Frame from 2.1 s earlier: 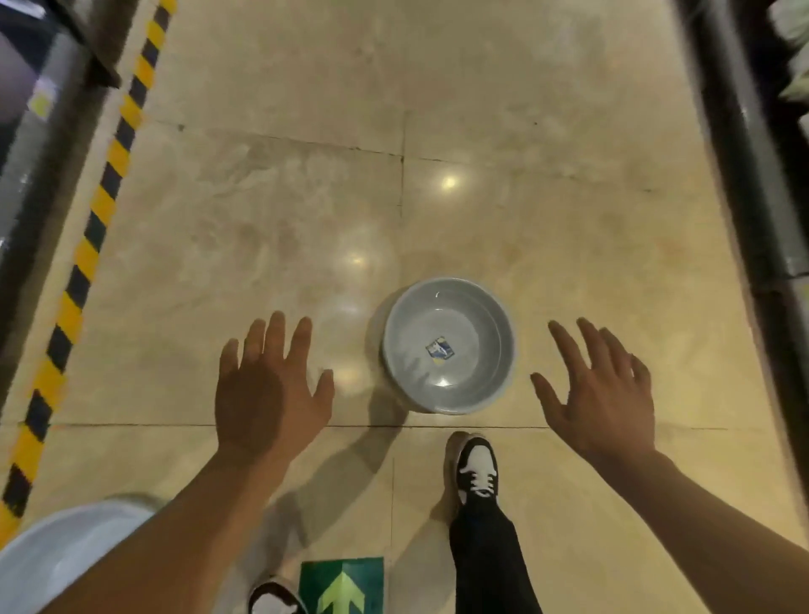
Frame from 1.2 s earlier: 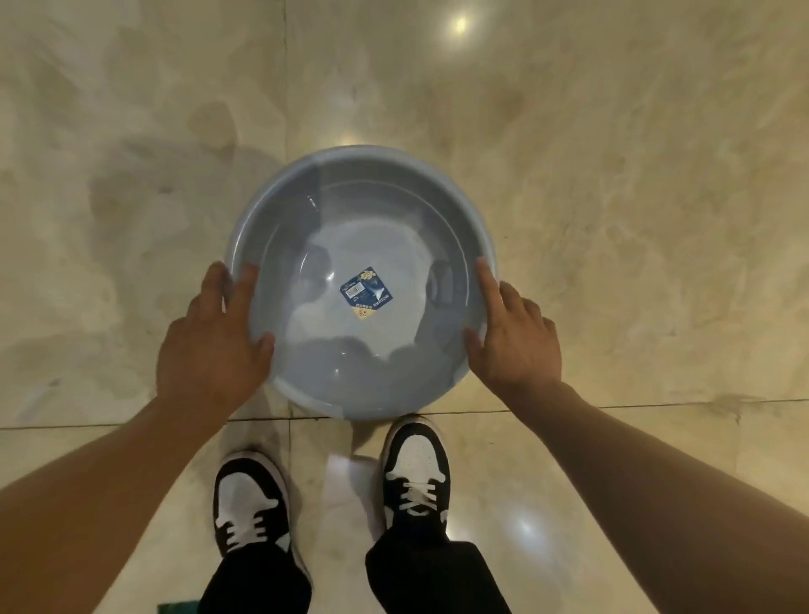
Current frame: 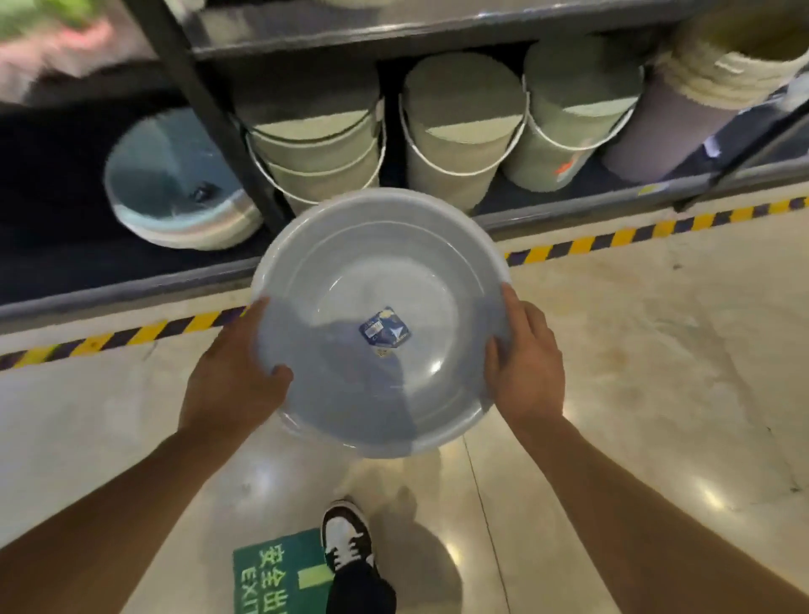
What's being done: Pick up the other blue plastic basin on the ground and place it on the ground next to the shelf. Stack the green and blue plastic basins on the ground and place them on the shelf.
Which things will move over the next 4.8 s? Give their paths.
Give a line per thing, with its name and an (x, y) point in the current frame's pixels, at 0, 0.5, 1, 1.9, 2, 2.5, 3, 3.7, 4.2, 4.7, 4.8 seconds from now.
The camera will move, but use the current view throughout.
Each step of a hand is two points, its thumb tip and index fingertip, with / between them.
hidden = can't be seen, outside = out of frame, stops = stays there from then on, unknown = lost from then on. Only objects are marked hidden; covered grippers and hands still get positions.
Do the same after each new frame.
blue plastic basin with label: (383, 323) (282, 341) (302, 345) (320, 365) (318, 364) (321, 367) (167, 349) hidden hidden hidden hidden
left hand: (286, 372)/(265, 299) (211, 398)/(185, 353) (257, 400)/(233, 366) (280, 416)/(254, 383) (277, 409)/(250, 377) (275, 410)/(244, 376) (80, 445)/outside unknown
right hand: (495, 336)/(509, 284) (356, 319)/(361, 286) (365, 327)/(360, 299) (378, 355)/(372, 323) (373, 346)/(370, 315) (379, 347)/(373, 307) (250, 288)/(220, 228) unknown

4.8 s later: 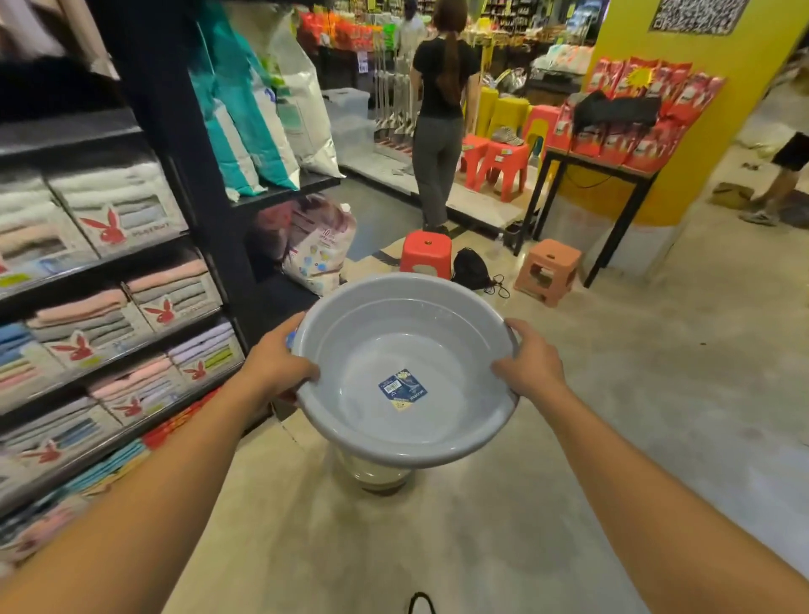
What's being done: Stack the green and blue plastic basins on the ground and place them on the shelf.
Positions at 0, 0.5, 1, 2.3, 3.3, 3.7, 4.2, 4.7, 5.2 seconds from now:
blue plastic basin with label: (406, 370) (375, 332) (374, 378) (378, 430) (377, 431) (378, 432) (393, 347) (459, 195) (584, 190)
green plastic basin: (375, 470) (375, 470) (375, 470) (375, 470) (375, 422) (376, 422) (390, 309) (444, 86) (513, 194)
left hand: (325, 379)/(319, 313) (329, 347)/(323, 295) (337, 387)/(330, 370) (349, 443)/(344, 431) (349, 445)/(338, 419) (349, 442)/(339, 418) (359, 351)/(354, 328) (408, 188)/(414, 173) (530, 162)/(538, 161)
right hand: (495, 365)/(504, 320) (439, 332)/(438, 303) (422, 377)/(425, 355) (419, 437)/(421, 418) (410, 440)/(420, 416) (411, 438)/(420, 415) (429, 345)/(437, 320) (521, 204)/(526, 173) (673, 224)/(722, 190)

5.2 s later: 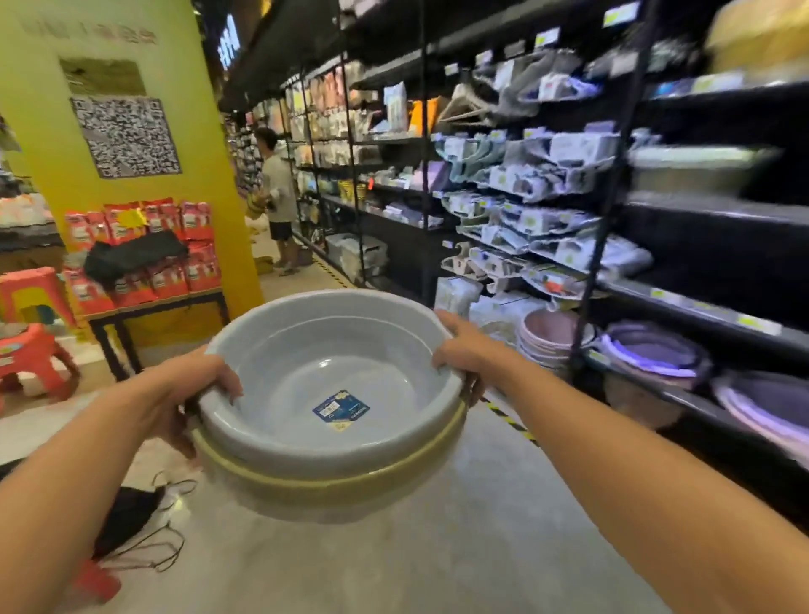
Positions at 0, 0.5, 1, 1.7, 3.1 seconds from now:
blue plastic basin with label: (331, 382) (662, 379) (774, 328) (769, 265) (776, 272)
green plastic basin: (331, 487) (647, 463) (753, 390) (748, 305) (766, 288)
left hand: (241, 401)/(230, 385) (566, 362)/(566, 352) (681, 308)/(688, 295) (709, 265)/(700, 240) (731, 259)/(728, 250)
right hand: (439, 361)/(428, 313) outside/(805, 353) outside outside outside

